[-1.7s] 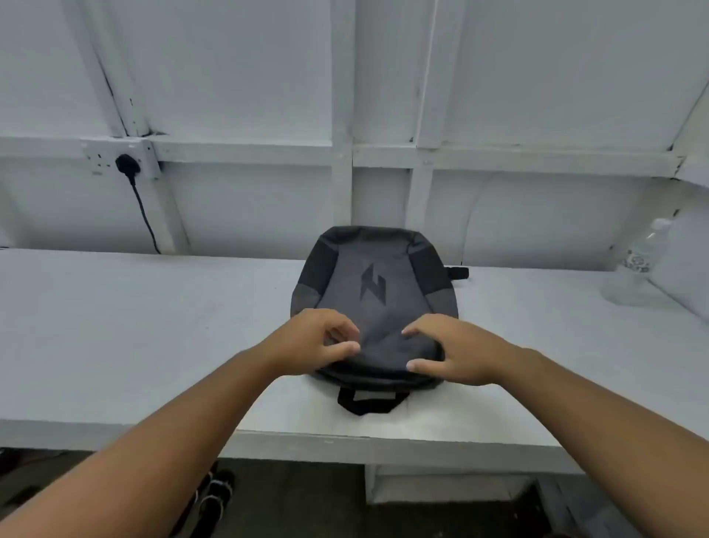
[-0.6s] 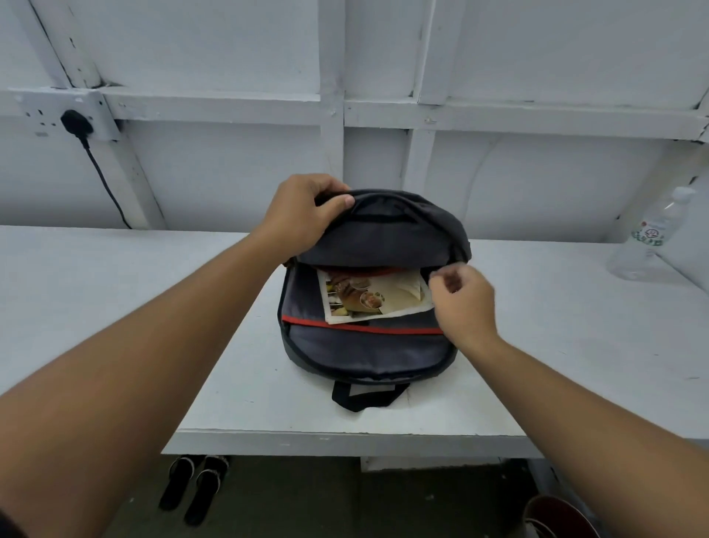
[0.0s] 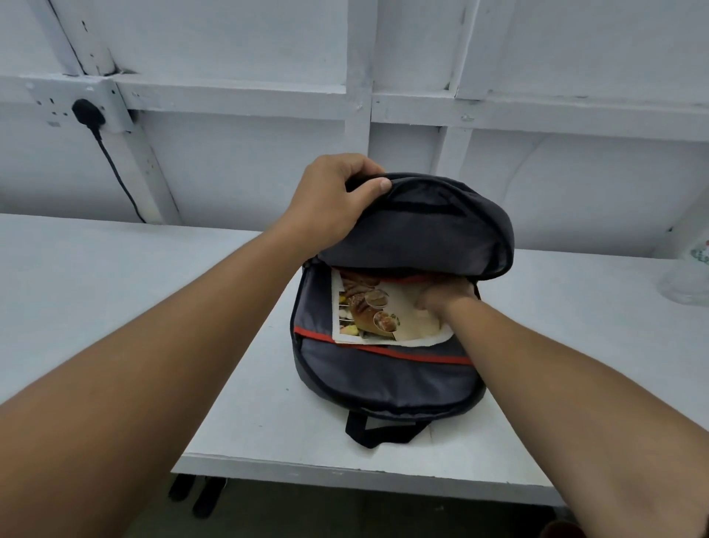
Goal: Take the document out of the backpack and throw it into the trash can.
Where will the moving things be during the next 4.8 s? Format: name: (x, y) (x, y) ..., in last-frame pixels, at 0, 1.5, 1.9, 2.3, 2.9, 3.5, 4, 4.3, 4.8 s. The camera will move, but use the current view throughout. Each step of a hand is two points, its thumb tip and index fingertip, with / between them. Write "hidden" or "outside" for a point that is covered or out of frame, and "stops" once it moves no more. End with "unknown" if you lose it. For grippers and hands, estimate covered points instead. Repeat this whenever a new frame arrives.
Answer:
dark gray backpack: (397, 291) (404, 268) (388, 255) (386, 283) stops
tan food-print papers: (388, 305) (414, 455) outside outside (506, 400) (592, 388) outside outside outside
left hand: (385, 178)/(386, 180) (370, 250)/(371, 246) (367, 317)/(362, 290) (403, 445)/(414, 445) (391, 368)/(407, 368) (453, 340)/(475, 354) outside outside outside
right hand: (409, 299)/(450, 276) (468, 448)/(466, 452) (546, 532)/(527, 531) (691, 518)/(647, 518) (574, 413)/(567, 394) (678, 468)/(641, 436) outside outside outside

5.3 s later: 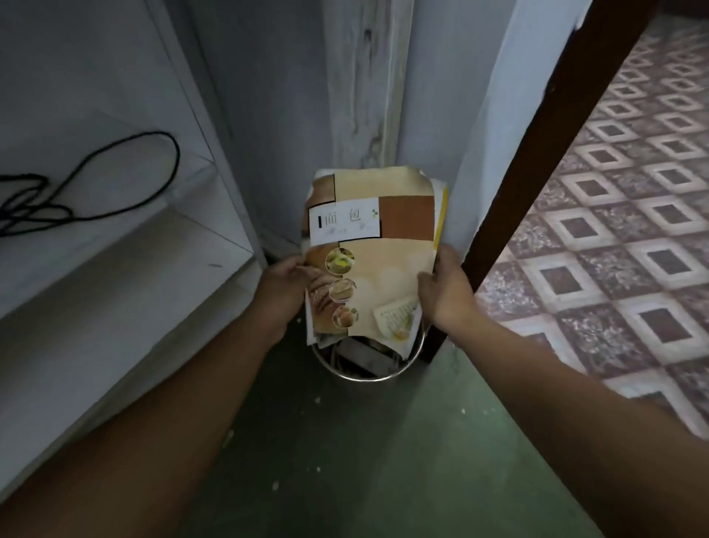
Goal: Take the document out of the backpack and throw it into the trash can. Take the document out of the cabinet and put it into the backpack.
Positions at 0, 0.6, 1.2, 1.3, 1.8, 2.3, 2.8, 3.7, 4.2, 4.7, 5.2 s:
tan food-print papers: (371, 261) (372, 309) (371, 322) (371, 322) (392, 276) (392, 276) (392, 276) hidden hidden hidden hidden
left hand: (315, 270)/(327, 267) (327, 317)/(330, 322) (326, 319)/(333, 320) (327, 312)/(334, 314) (322, 205)/(310, 195) unknown
right hand: (426, 273)/(421, 256) (421, 326)/(421, 313) (416, 324)/(418, 332) (415, 324)/(418, 329) (475, 184)/(461, 177) unknown

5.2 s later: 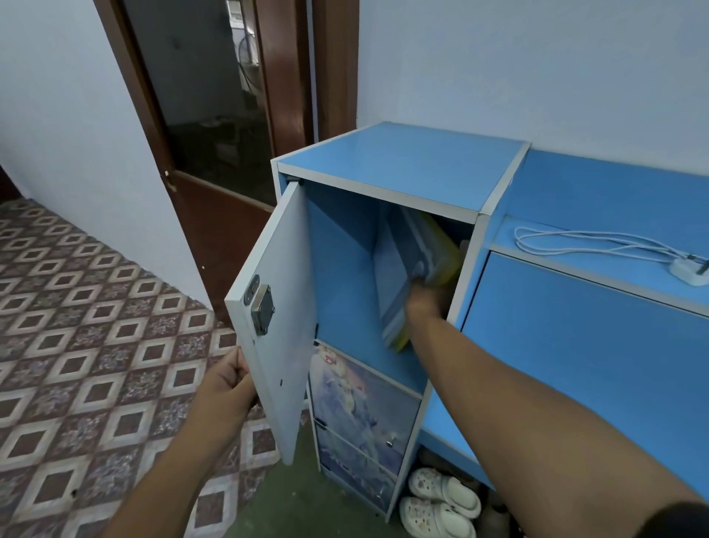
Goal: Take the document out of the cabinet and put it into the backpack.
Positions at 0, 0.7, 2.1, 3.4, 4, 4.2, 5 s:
cabinet door with Elsa picture: (277, 322) (280, 323) (379, 282) (379, 282) hidden hidden hidden
yellow plastic folder with resume: (410, 272) (389, 315) (696, 363) outside outside outside hidden
left hand: (289, 361)/(273, 371) (282, 363)/(271, 370) (594, 358)/(595, 345) (707, 316)/(665, 290) outside outside unknown
right hand: (425, 265)/(446, 282) (424, 326)/(425, 315) outside outside outside unknown

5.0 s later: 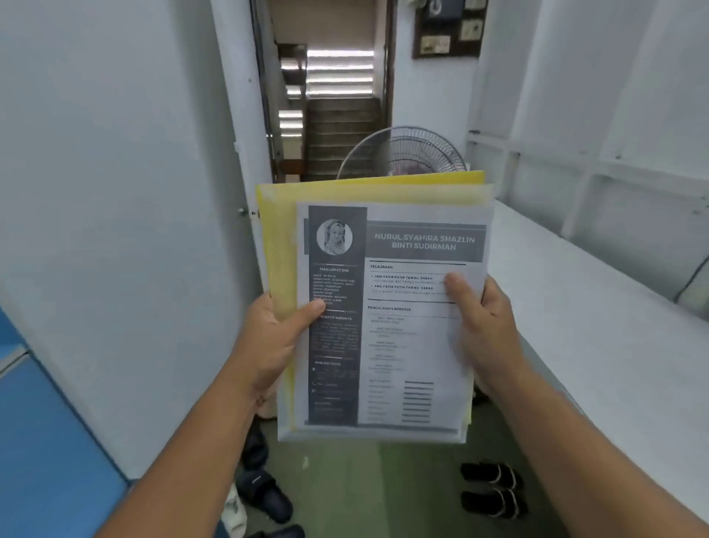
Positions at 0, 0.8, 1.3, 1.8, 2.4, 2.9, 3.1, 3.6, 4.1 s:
yellow plastic folder with resume: (374, 311) outside outside outside outside outside outside outside outside
left hand: (320, 304)/(317, 288) outside/(699, 350) outside outside outside outside outside outside outside
right hand: (451, 275)/(441, 267) outside outside outside outside outside outside outside outside

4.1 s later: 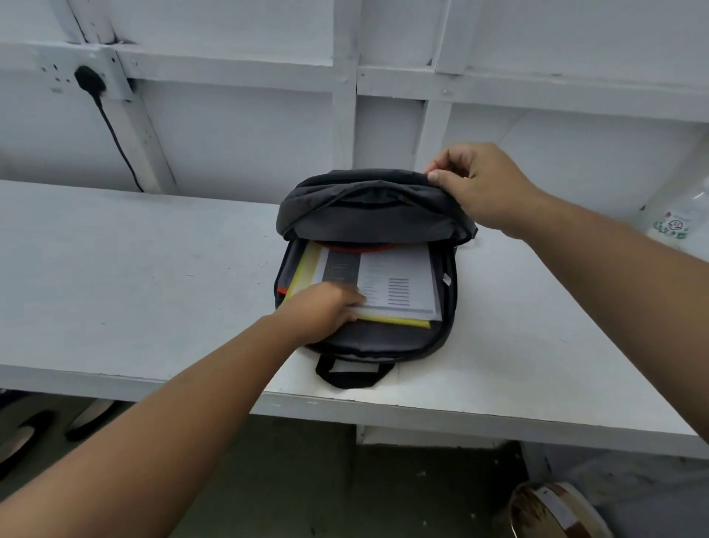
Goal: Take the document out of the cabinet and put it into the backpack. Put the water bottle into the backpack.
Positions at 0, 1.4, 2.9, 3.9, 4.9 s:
clear plastic water bottle: (675, 223) (675, 223) (675, 223) (685, 218) (582, 230)
left hand: (354, 312)/(363, 293) (353, 284)/(342, 245) (698, 245)/(694, 232) (670, 247)/(677, 230) (575, 272)/(561, 242)
right hand: (430, 173)/(425, 179) (407, 286)/(405, 261) outside (700, 199)/(705, 189) (605, 195)/(586, 182)

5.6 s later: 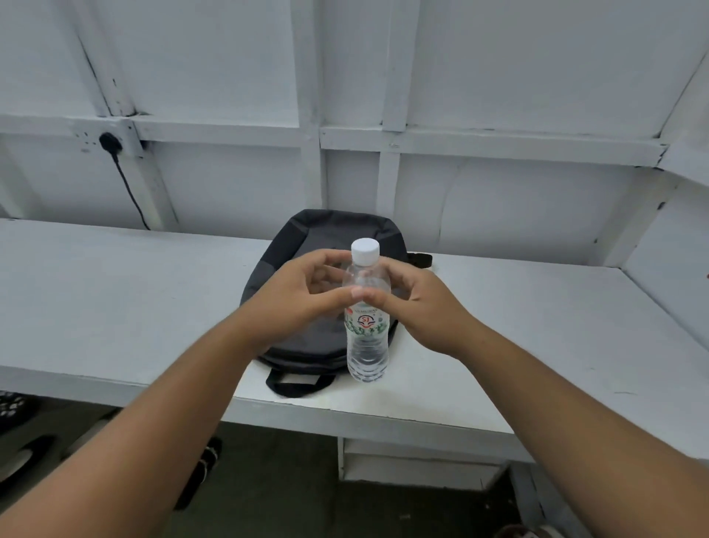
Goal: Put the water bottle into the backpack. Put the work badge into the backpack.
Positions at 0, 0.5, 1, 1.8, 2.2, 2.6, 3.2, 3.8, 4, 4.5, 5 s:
clear plastic water bottle: (367, 315) (322, 327) (307, 294) (376, 286) hidden hidden hidden hidden hidden hidden hidden
left hand: (363, 293)/(360, 259) (333, 279)/(332, 273) (314, 258)/(313, 243) (380, 303)/(378, 275) (378, 281)/(376, 282) (344, 298)/(348, 299) (282, 356)/(290, 336) (268, 282)/(270, 261) (285, 280)/(289, 261) (496, 269)/(501, 254) outside
right hand: (363, 289)/(356, 273) (372, 295)/(353, 296) (347, 274)/(343, 273) (350, 219)/(348, 215) (351, 239)/(348, 235) (358, 250)/(355, 247) (345, 365)/(344, 349) (325, 296)/(334, 270) (338, 296)/(348, 270) (564, 293)/(571, 272) outside

